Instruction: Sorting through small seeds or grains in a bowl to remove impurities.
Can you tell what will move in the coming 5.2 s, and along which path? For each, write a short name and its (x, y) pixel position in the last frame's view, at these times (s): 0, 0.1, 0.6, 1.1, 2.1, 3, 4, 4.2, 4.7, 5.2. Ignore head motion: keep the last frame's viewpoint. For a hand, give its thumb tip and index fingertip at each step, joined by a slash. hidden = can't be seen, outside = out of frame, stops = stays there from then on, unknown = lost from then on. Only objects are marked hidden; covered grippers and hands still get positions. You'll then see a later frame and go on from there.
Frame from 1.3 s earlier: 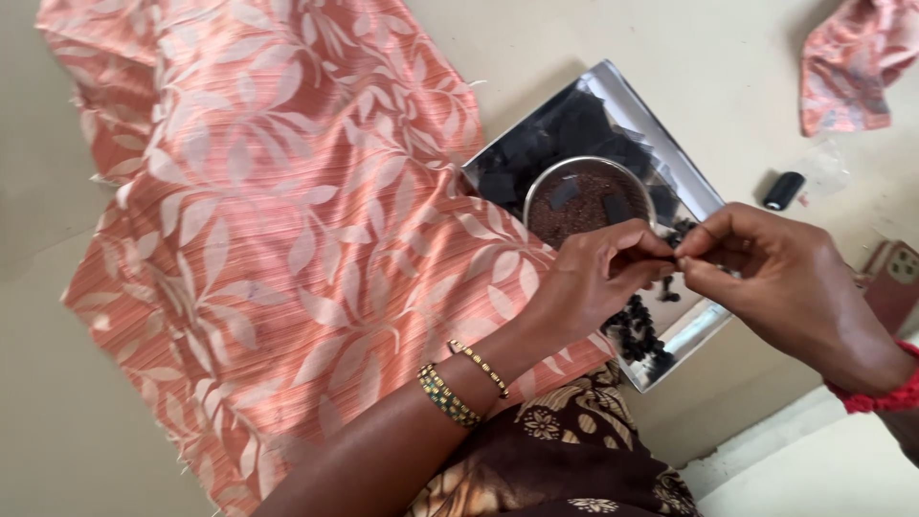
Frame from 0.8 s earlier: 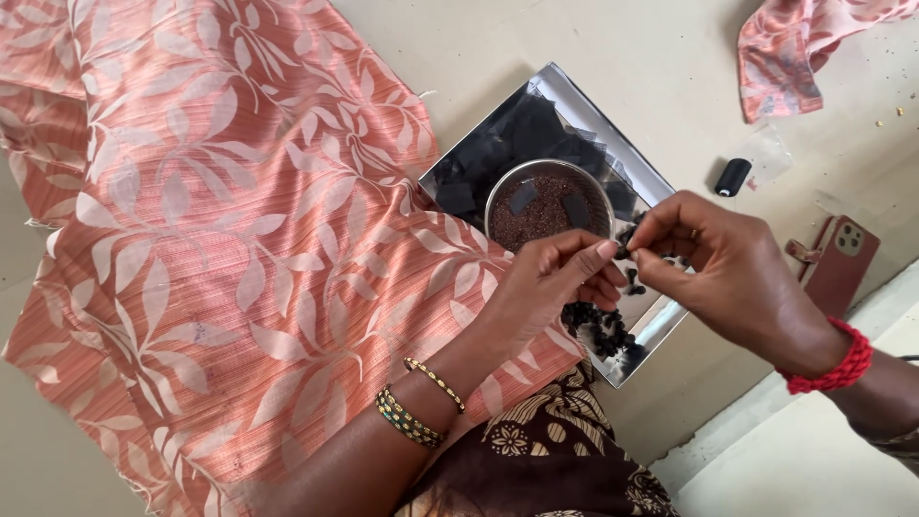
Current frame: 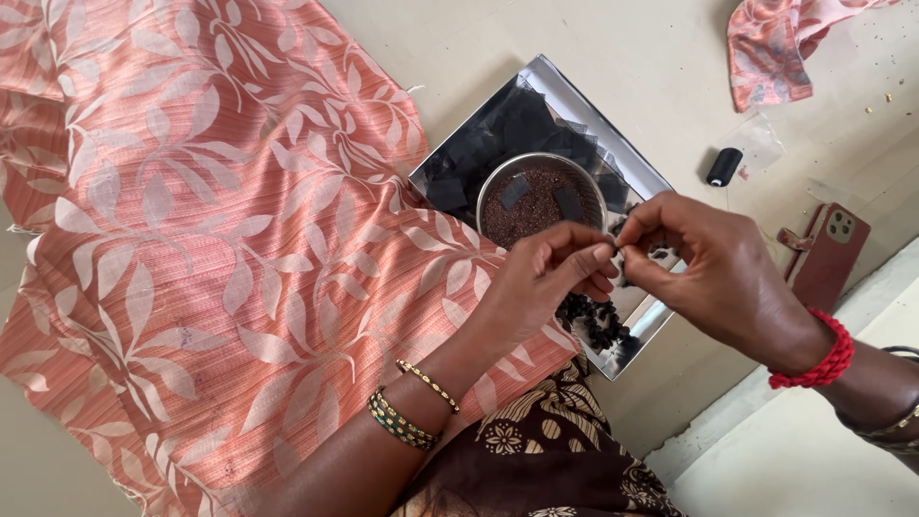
steel bowl of small brown grains: (541, 213) (541, 213) (541, 213) (541, 213) (541, 213) (541, 213) (541, 213) (541, 213) (577, 197) (489, 186)
small folded black fabric piece: (616, 248) (612, 254) (624, 257) (630, 261) (705, 222) (672, 230) (595, 189) (619, 160) (599, 150) (578, 177)
left hand: (600, 251)/(610, 252) (606, 259)/(610, 264) (613, 275)/(618, 260) (623, 280)/(622, 268) (692, 242)/(691, 231) (661, 241)/(668, 229) (530, 181)/(518, 173) (509, 186)/(505, 172) (529, 199)/(516, 179) (445, 211)/(435, 203)
right hand: (624, 259)/(625, 244) (623, 262)/(625, 246) (631, 264)/(632, 247) (639, 264)/(642, 250) (728, 231)/(741, 211) (694, 240)/(691, 217) (610, 196)/(605, 189) (643, 170)/(638, 164) (623, 158)/(627, 147) (607, 177)/(607, 169)

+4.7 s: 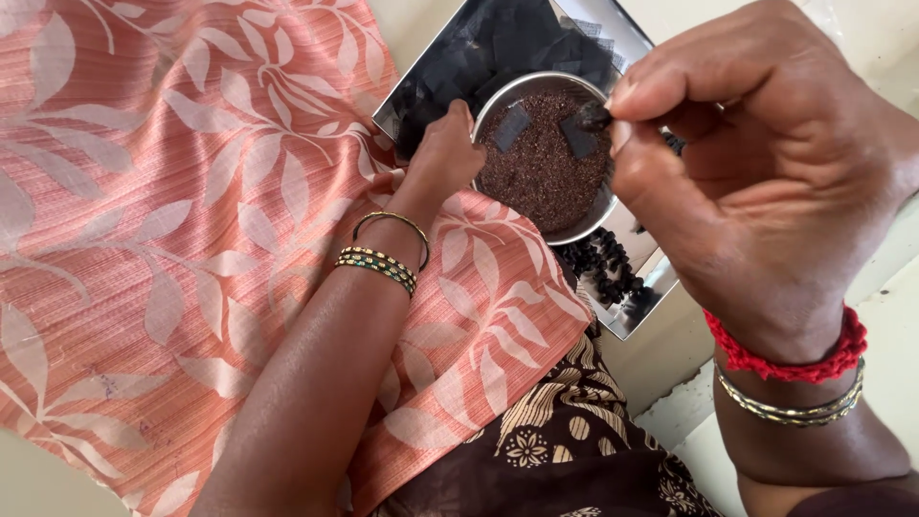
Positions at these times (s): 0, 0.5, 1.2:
steel bowl of small brown grains: (546, 158) (416, 253) outside
small folded black fabric piece: (593, 115) (565, 163) outside
left hand: (482, 150)/(465, 126) (376, 195)/(360, 184) (153, 474)/(158, 463)
right hand: (628, 125)/(639, 111) (608, 162)/(613, 152) (155, 499)/outside

